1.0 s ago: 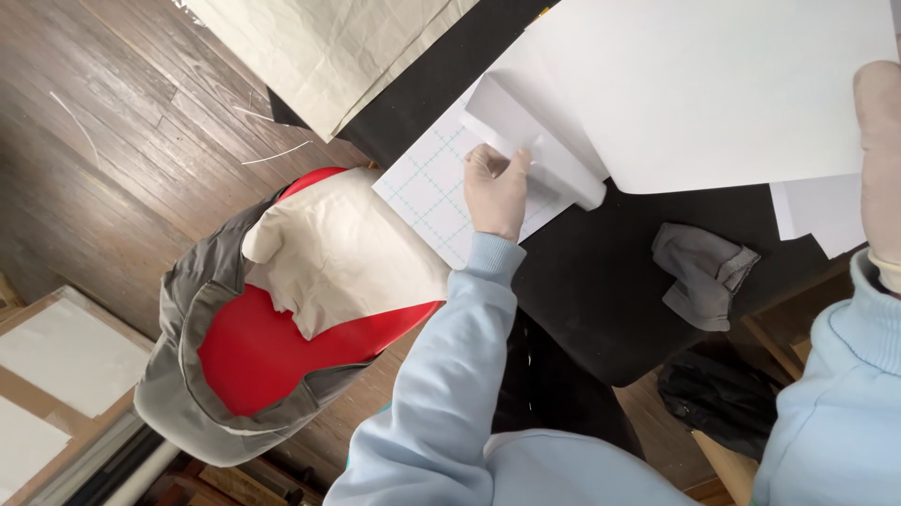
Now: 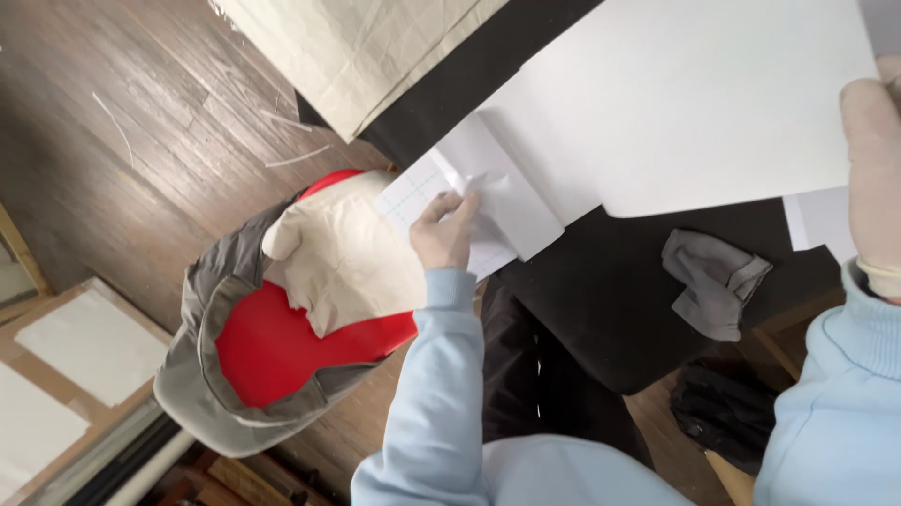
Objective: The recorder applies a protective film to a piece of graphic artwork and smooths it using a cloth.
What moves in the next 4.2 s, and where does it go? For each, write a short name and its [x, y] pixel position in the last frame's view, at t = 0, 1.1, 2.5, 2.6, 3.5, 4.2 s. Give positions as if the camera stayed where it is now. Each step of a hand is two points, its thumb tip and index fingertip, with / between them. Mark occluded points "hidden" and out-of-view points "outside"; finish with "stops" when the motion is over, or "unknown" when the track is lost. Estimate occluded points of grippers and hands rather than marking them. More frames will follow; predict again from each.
yellow artwork with blue figure: [697, 105] [744, 89] [728, 99] [731, 101] [727, 102] [723, 105]
glossy white backing sheet with grid reverse: [476, 194] [505, 172] [479, 190] [482, 192] [475, 205] [477, 207]
left hand: [473, 197]/[463, 203] [480, 179]/[472, 187] [452, 208]/[448, 202] [454, 216]/[451, 195] [455, 221]/[418, 225] [463, 231]/[412, 177]
right hand: [861, 99]/[842, 86] [881, 97]/[861, 83] [865, 126]/[847, 114] [864, 110]/[841, 111] [864, 117]/[846, 104] [860, 102]/[843, 89]

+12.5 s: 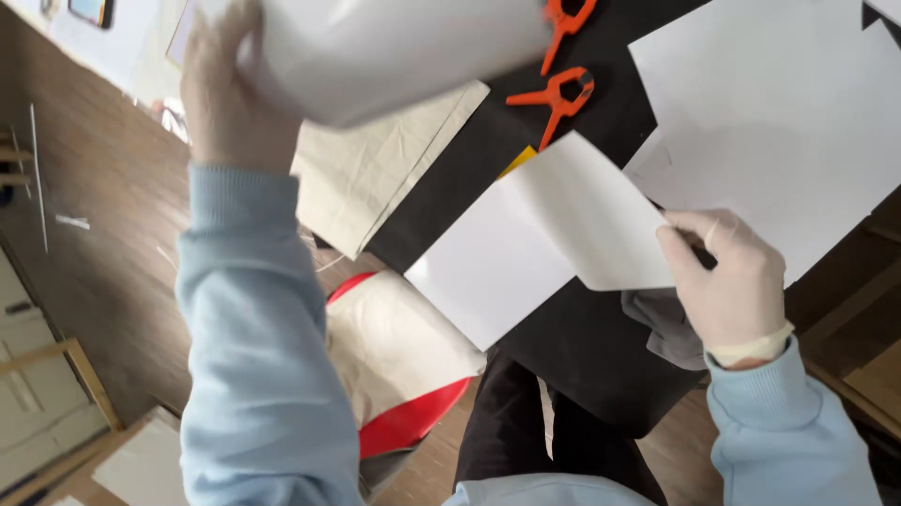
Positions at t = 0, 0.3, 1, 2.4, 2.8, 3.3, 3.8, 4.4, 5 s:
yellow artwork with blue figure: [591, 211] [590, 224] [595, 213] [628, 231] [635, 223] [649, 218] [626, 245] [617, 260] [609, 259]
glossy white backing sheet with grid reverse: [394, 49] [528, 67] [733, 95] [738, 97] [759, 68] [838, 63] [685, 156] [665, 169] [666, 174]
right hand: [662, 229]/[670, 214] [665, 258]/[669, 242] [652, 279]/[657, 262] [621, 326]/[633, 301] [634, 314]/[646, 288] [655, 301]/[667, 273] [652, 292]/[682, 279] [652, 311]/[658, 271] [645, 324]/[650, 282]

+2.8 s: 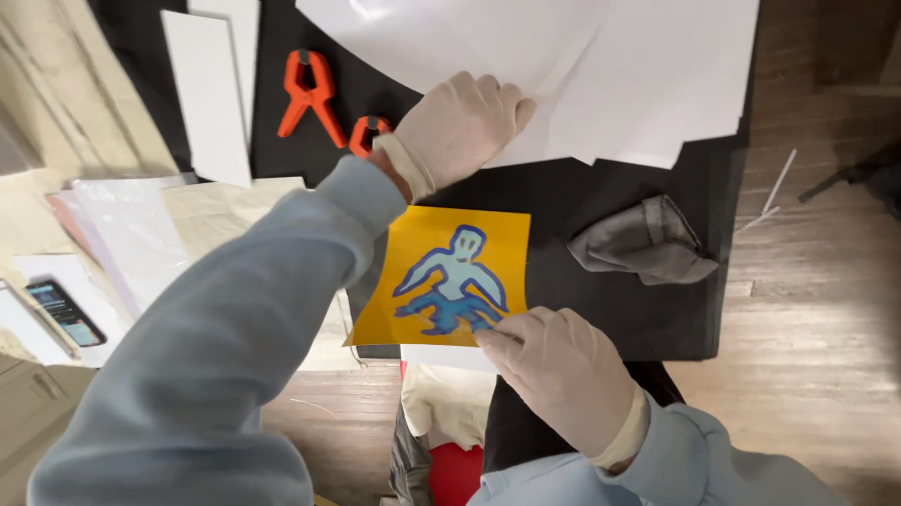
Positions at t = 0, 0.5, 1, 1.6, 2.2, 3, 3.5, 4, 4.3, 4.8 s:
yellow artwork with blue figure: [450, 281] [462, 267] [432, 325] [439, 336] [432, 340] [366, 345] [359, 348] [356, 347] [338, 346] [349, 357]
glossy white backing sheet with grid reverse: [486, 49] [443, 112] [437, 216] [435, 232] [437, 236] [423, 244] [422, 242] [432, 250] [422, 251] [423, 256]
grey cloth: [645, 243] [645, 243] [645, 243] [645, 243] [645, 243] [645, 243] [645, 243] [645, 243] [615, 222] [475, 157]
left hand: [492, 118]/[514, 100] [403, 247]/[416, 218] [386, 311]/[390, 300] [378, 334]/[398, 302] [382, 339]/[388, 300] [419, 325]/[435, 317] [418, 330]/[437, 316] [418, 330]/[420, 308] [408, 335]/[410, 312] [412, 344]/[413, 321]
right hand: [495, 355]/[486, 333] [510, 330]/[499, 306] [493, 334]/[501, 315] [498, 353]/[471, 329] [509, 358]/[476, 335] [472, 354]/[455, 341] [468, 358]/[444, 344] [505, 334]/[497, 300] [634, 253]/[616, 223] [505, 171]/[462, 144]

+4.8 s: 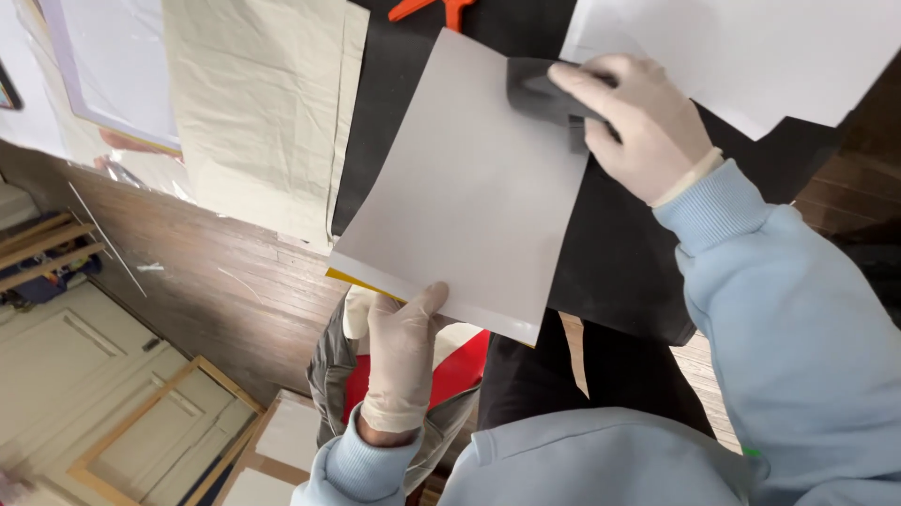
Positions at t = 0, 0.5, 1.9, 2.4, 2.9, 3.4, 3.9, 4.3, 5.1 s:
yellow artwork with blue figure: [359, 282] [390, 160] [384, 167] [395, 183] [393, 174] [397, 172] [398, 168] [391, 168] [399, 171]
glossy white backing sheet with grid reverse: [472, 190] [453, 201] [458, 187] [462, 202] [459, 196] [463, 193] [467, 186] [458, 182] [462, 190]
grey cloth: [546, 96] [529, 138] [495, 163] [478, 105] [431, 121] [432, 140] [499, 134] [474, 189] [550, 165]
left hand: [436, 286]/[438, 260] [439, 284]/[447, 266] [439, 275]/[447, 260] [447, 285]/[454, 270] [442, 279]/[451, 267] [433, 276]/[438, 260] [430, 273]/[438, 261] [430, 274]/[441, 264] [435, 281]/[447, 276]
right hand: [596, 118]/[564, 69] [576, 153]/[542, 120] [538, 174]/[512, 149] [516, 131]/[481, 96] [478, 143]/[440, 109] [483, 152]/[444, 130] [544, 163]/[501, 129] [511, 215]/[478, 184] [564, 177]/[549, 142]

